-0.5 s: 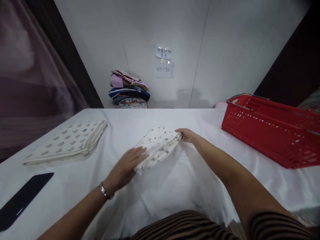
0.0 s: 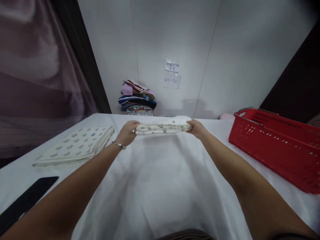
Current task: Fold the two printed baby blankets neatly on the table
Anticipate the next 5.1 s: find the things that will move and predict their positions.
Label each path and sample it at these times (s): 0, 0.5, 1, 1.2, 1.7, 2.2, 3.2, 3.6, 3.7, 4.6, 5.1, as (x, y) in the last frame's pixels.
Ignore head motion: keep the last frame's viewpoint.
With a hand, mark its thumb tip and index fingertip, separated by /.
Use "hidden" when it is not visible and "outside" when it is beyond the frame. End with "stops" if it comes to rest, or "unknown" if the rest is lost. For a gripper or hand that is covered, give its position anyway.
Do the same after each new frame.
white baby blanket with small animal print: (163, 126) (164, 145) (163, 144) (163, 145) (163, 145) (162, 145) (162, 146) (163, 145) (163, 146) (161, 151) (160, 151)
left hand: (138, 131)/(144, 129) (140, 162)/(148, 154) (156, 159)/(159, 155) (156, 158)/(159, 155) (156, 162)/(159, 158) (161, 162)/(163, 154) (152, 157)/(149, 153) (144, 152)/(141, 153) (145, 152)/(142, 153) (151, 151)/(147, 144) (148, 140)/(145, 136)
right hand: (186, 123)/(186, 121) (186, 149)/(188, 143) (182, 156)/(177, 153) (182, 155)/(177, 152) (183, 158)/(178, 154) (175, 164)/(170, 155) (179, 148)/(179, 143) (182, 146)/(185, 145) (181, 147)/(184, 148) (170, 145)/(174, 138) (170, 145)/(174, 139)

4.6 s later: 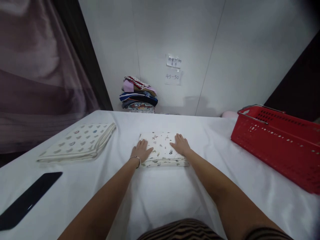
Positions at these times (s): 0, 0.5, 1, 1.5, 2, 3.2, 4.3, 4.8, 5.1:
left hand: (152, 148)/(147, 141) (149, 137)/(146, 134) (151, 140)/(147, 135) (152, 140)/(148, 135) (152, 140)/(148, 135) (187, 157)/(187, 159) (187, 158)/(188, 158) (188, 157)/(189, 158) (189, 160)/(189, 159)
right hand: (171, 143)/(175, 136) (171, 143)/(175, 136) (183, 133)/(183, 133) (180, 135)/(183, 137) (180, 138)/(185, 141) (190, 158)/(190, 159) (192, 157)/(194, 162) stops

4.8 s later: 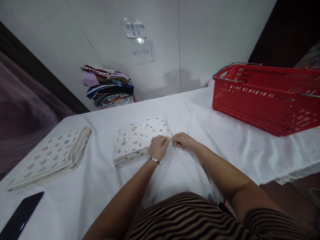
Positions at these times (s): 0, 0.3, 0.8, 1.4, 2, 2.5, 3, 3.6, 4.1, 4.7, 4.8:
left hand: (168, 140)/(169, 140) (169, 142)/(170, 141) (167, 141)/(168, 139) (169, 142)/(169, 139) (167, 139)/(167, 137) (167, 141)/(168, 139) (167, 142)/(168, 138) (163, 138)/(164, 135) (163, 139)/(164, 135) (167, 144)/(168, 141) (167, 145)/(169, 142)

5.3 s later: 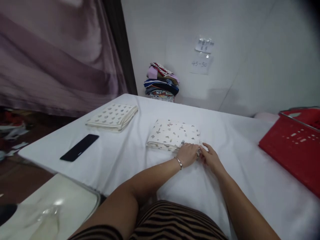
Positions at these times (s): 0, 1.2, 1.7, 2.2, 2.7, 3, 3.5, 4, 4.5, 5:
left hand: (196, 153)/(197, 149) (150, 146)/(150, 141) (150, 144)/(150, 142) (151, 140)/(151, 139) (148, 141)/(147, 139) (148, 139)/(147, 139) (175, 146)/(177, 140) (193, 151)/(196, 147) (190, 142)/(193, 139) (191, 146)/(195, 143)
right hand: (200, 146)/(201, 144) (199, 149)/(203, 143) (198, 150)/(203, 143) (198, 149)/(204, 143) (195, 149)/(199, 142) (197, 144)/(200, 138) (196, 145)/(200, 138) (198, 147)/(201, 135) (193, 153)/(196, 158) (194, 152)/(199, 154)

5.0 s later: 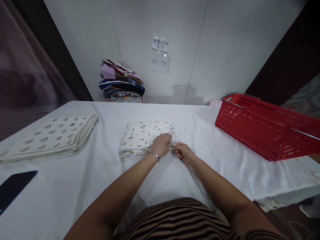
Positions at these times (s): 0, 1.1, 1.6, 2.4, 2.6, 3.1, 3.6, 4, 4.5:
left hand: (168, 143)/(171, 139) (171, 149)/(174, 141) (129, 152)/(128, 146) (121, 153)/(122, 148) (121, 153)/(123, 149) (124, 152)/(128, 145) (144, 155)/(143, 143) (143, 154)/(143, 143) (146, 149)/(143, 143)
right hand: (172, 147)/(177, 148) (174, 142)/(176, 138) (175, 144)/(175, 139) (174, 144)/(174, 136) (176, 144)/(175, 136) (176, 145)/(174, 138) (175, 146)/(174, 140) (153, 144)/(151, 132) (157, 138)/(161, 129)

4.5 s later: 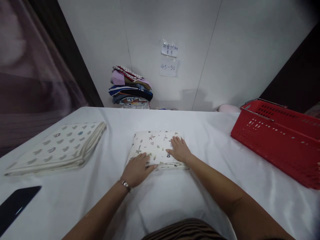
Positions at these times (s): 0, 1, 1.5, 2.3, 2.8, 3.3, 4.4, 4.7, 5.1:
white baby blanket with small animal print: (158, 149) (158, 150) (157, 150) (160, 137) (157, 136) stops
left hand: (156, 166)/(152, 157) (139, 138)/(133, 138) (139, 139)/(136, 141) (147, 130)/(144, 127) (177, 151)/(176, 147) (178, 147)/(175, 146) (179, 149)/(177, 148) stops
right hand: (167, 150)/(171, 140) (180, 139)/(183, 133) (176, 136)/(177, 129) (180, 127)/(182, 124) (180, 145)/(182, 146) (180, 145)/(181, 146) (179, 140)/(182, 145) (176, 132)/(180, 135) (176, 129)/(178, 130)

